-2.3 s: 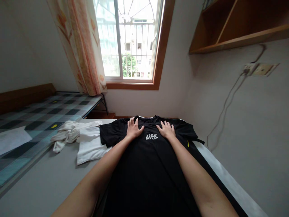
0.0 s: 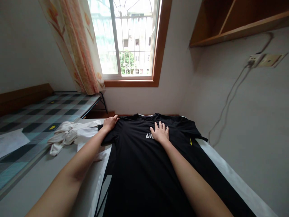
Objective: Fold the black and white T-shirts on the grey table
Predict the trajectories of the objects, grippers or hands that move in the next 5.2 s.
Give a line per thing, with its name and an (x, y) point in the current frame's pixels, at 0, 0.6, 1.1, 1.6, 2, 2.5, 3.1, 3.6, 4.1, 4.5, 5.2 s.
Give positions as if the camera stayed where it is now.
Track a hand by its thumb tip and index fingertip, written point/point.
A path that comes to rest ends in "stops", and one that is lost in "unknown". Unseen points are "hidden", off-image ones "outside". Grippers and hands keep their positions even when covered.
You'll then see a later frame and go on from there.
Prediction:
black T-shirt with white lettering: (152, 163) (152, 163) (153, 166) (153, 166) (153, 166) (153, 166) (153, 168) (155, 185) (156, 193) (156, 185) (156, 214)
left hand: (119, 119)/(117, 120) (130, 122)/(129, 119) (138, 132)/(136, 124) (146, 157)/(145, 142) (145, 174)/(144, 155) (136, 197)/(138, 176) (119, 160)/(118, 163) outside/(119, 211) outside outside outside

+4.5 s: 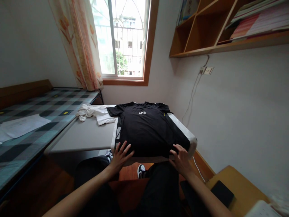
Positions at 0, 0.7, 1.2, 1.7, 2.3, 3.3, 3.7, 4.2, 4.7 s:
left hand: (127, 158)/(134, 153) (160, 163)/(162, 148) (151, 151)/(158, 147) (129, 157)/(137, 152) (123, 158)/(123, 148) (113, 170)/(118, 164) (117, 165)/(118, 161) (121, 120)/(121, 125) (124, 116)/(121, 119)
right hand: (171, 155)/(170, 151) (177, 150)/(173, 146) (176, 151)/(173, 144) (190, 151)/(187, 145) (191, 143)/(192, 138) (190, 154)/(188, 151) (184, 159)/(184, 162) (171, 118)/(168, 120) (165, 114)/(167, 116)

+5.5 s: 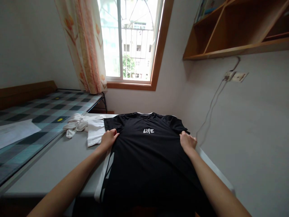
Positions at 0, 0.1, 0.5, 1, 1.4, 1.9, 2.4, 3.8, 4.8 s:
off-white T-shirt: (76, 124) (76, 124) (76, 124) (76, 124) (77, 123) (71, 110) (134, 122) (138, 133) (137, 129)
left hand: (118, 134)/(116, 136) (118, 134)/(116, 136) (133, 135)/(132, 129) (116, 126)/(116, 123) (85, 130)/(87, 119) (75, 98)/(69, 99) (130, 103)/(130, 105) (131, 133)/(133, 127) (117, 122)/(118, 119)
right hand: (181, 135)/(182, 136) (181, 135)/(182, 136) (163, 130)/(166, 125) (164, 132)/(167, 128) (165, 132)/(167, 129) (166, 133)/(167, 129) (159, 119)/(156, 119) (147, 129)/(146, 124) (155, 132)/(155, 130)

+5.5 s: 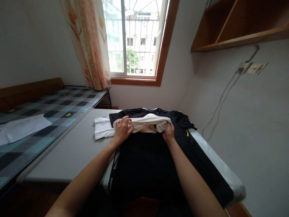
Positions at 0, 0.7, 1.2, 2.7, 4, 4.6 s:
off-white T-shirt: (145, 124) (152, 130) (149, 131) (156, 132) (151, 129) (148, 123)
left hand: (133, 125)/(132, 120) (128, 127)/(128, 127) (115, 138)/(122, 135) (136, 129)/(138, 111) (130, 140)/(131, 132) (125, 117)/(126, 116)
right hand: (167, 120)/(164, 121) (179, 144)/(173, 146) (185, 145)/(177, 144) (170, 112)/(169, 113) (182, 118)/(179, 119) (170, 121)/(176, 109)

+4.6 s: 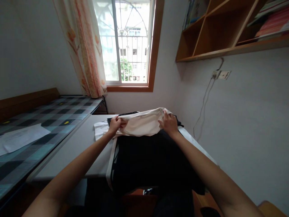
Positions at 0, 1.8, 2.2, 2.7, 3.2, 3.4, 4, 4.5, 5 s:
off-white T-shirt: (142, 124) (163, 151) (154, 154) (151, 155) (148, 145) (148, 137) (146, 147) (145, 145) (144, 144)
left hand: (122, 119)/(123, 119) (127, 108)/(128, 111) (126, 130)/(129, 122) (129, 121)/(129, 123) (126, 100)/(128, 105) (130, 92)/(131, 96) (134, 117)/(134, 115) (134, 111)/(133, 112) (136, 115)/(136, 116)
right hand: (160, 120)/(164, 110) (173, 99)/(173, 99) (166, 126)/(165, 123) (156, 125)/(155, 124) (165, 102)/(164, 101) (167, 92)/(166, 88) (154, 115)/(154, 114) (153, 112)/(153, 111) (151, 116)/(154, 111)

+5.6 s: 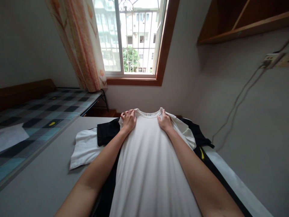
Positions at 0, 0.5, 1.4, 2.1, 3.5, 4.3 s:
off-white T-shirt: (148, 162) (147, 164) (149, 168) (149, 170) stops
left hand: (135, 117)/(136, 112) (135, 121)/(137, 118) (127, 120)/(124, 117) (125, 121)/(125, 122) (115, 120)/(111, 118) (113, 120)/(111, 118)
right hand: (158, 116)/(164, 110) (156, 121)/(158, 118) (144, 128)/(146, 123) stops

